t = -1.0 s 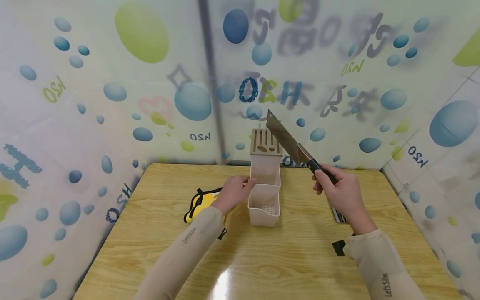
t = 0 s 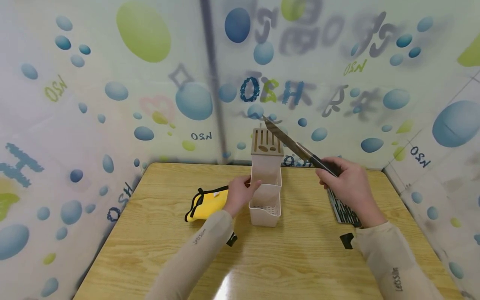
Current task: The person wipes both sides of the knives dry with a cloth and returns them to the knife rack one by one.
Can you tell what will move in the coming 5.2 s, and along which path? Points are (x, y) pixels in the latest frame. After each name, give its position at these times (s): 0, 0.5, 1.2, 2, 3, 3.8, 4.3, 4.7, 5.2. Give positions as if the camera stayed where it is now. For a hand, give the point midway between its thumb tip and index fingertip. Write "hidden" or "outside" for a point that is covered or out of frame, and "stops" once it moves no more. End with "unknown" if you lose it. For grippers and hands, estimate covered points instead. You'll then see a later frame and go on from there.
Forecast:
steel cleaver with black handle: (299, 150) (302, 144) (309, 135) (309, 136) (307, 131) (302, 128) (300, 127) (297, 126) (294, 125)
right hand: (315, 165) (317, 157) (325, 144) (324, 144) (326, 129) (318, 118) (313, 115) (311, 114) (307, 113)

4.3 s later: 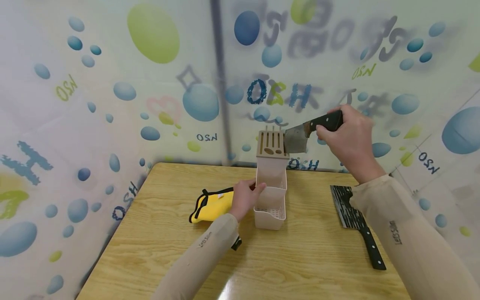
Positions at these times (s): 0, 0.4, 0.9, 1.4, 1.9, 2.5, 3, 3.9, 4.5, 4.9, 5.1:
steel cleaver with black handle: (307, 131) (305, 130) (302, 128) (299, 127) (295, 127) (293, 127) (290, 126) (288, 131) stops
right hand: (321, 119) (319, 118) (315, 117) (311, 117) (303, 115) (296, 117) (293, 117) (288, 121) stops

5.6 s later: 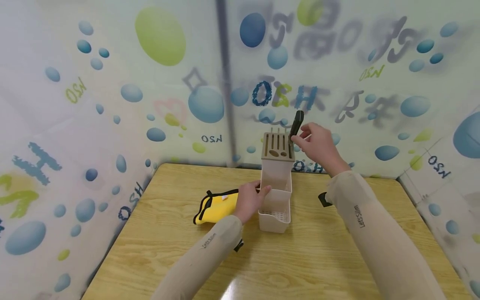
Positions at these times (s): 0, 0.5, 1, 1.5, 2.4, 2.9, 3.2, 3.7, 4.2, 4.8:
black striped cleaver: (357, 220) (357, 220) (357, 220) (357, 220) (357, 220) (357, 220) (357, 220) (357, 220) (357, 220) (368, 219)
left hand: (264, 184) (260, 176) (264, 176) (268, 187) (263, 199) (252, 197) (240, 196) (229, 198) (226, 203) (226, 206)
right hand: (293, 133) (311, 137) (323, 151) (328, 172) (339, 194) (349, 208) (354, 217) (361, 226) (371, 233) (373, 244)

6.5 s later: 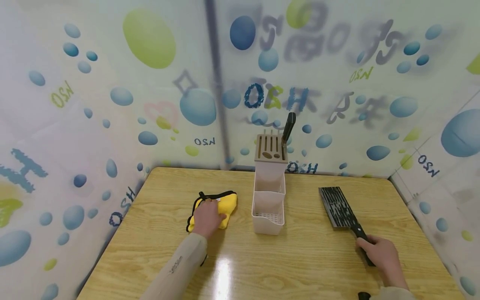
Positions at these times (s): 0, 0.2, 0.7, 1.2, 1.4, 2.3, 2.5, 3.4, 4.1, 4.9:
black striped cleaver: (346, 219) (342, 214) (332, 202) (325, 192) (322, 189) (316, 185) (315, 185) (294, 186) (280, 186) (272, 188)
yellow cloth with black trim: (214, 209) (214, 209) (214, 208) (214, 206) (215, 203) (220, 186) (222, 184) (227, 177) (234, 170) (240, 171)
left hand: (217, 211) (217, 211) (215, 209) (214, 207) (215, 203) (219, 184) (220, 179) (227, 171) (234, 164) (245, 165)
right hand: (354, 241) (349, 236) (337, 223) (328, 215) (326, 211) (320, 211) (322, 209) (304, 209) (290, 209) (282, 211)

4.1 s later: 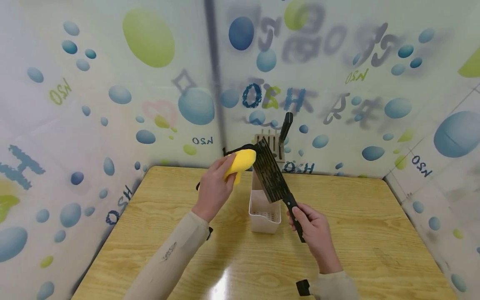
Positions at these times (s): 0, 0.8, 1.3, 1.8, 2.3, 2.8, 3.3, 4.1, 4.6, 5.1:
black striped cleaver: (277, 183) (269, 185) (270, 184) (265, 187) (263, 187) (266, 186) (269, 186) (270, 176) (271, 174) (273, 173)
yellow cloth with black trim: (232, 167) (238, 168) (228, 158) (228, 160) (232, 166) (236, 170) (241, 175) (248, 185) stops
left hand: (232, 162) (243, 164) (231, 152) (232, 155) (237, 158) (244, 163) (251, 169) (263, 184) (265, 187) (263, 189)
right hand: (287, 207) (279, 210) (280, 209) (275, 213) (274, 215) (274, 211) (276, 211) (277, 206) (278, 205) (281, 203)

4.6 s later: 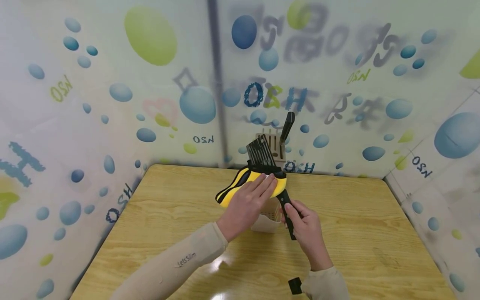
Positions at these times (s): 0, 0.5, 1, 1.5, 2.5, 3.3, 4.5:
black striped cleaver: (272, 173) (274, 173) (278, 171) (276, 172) (272, 182) (267, 185) (263, 189)
yellow cloth with black trim: (251, 186) (249, 186) (248, 187) (244, 182) (237, 173) (230, 167) (226, 158)
left hand: (266, 186) (264, 188) (264, 190) (259, 184) (248, 171) (239, 160) (236, 152)
right hand: (279, 204) (282, 202) (285, 200) (283, 202) (279, 207) (276, 210) (274, 213)

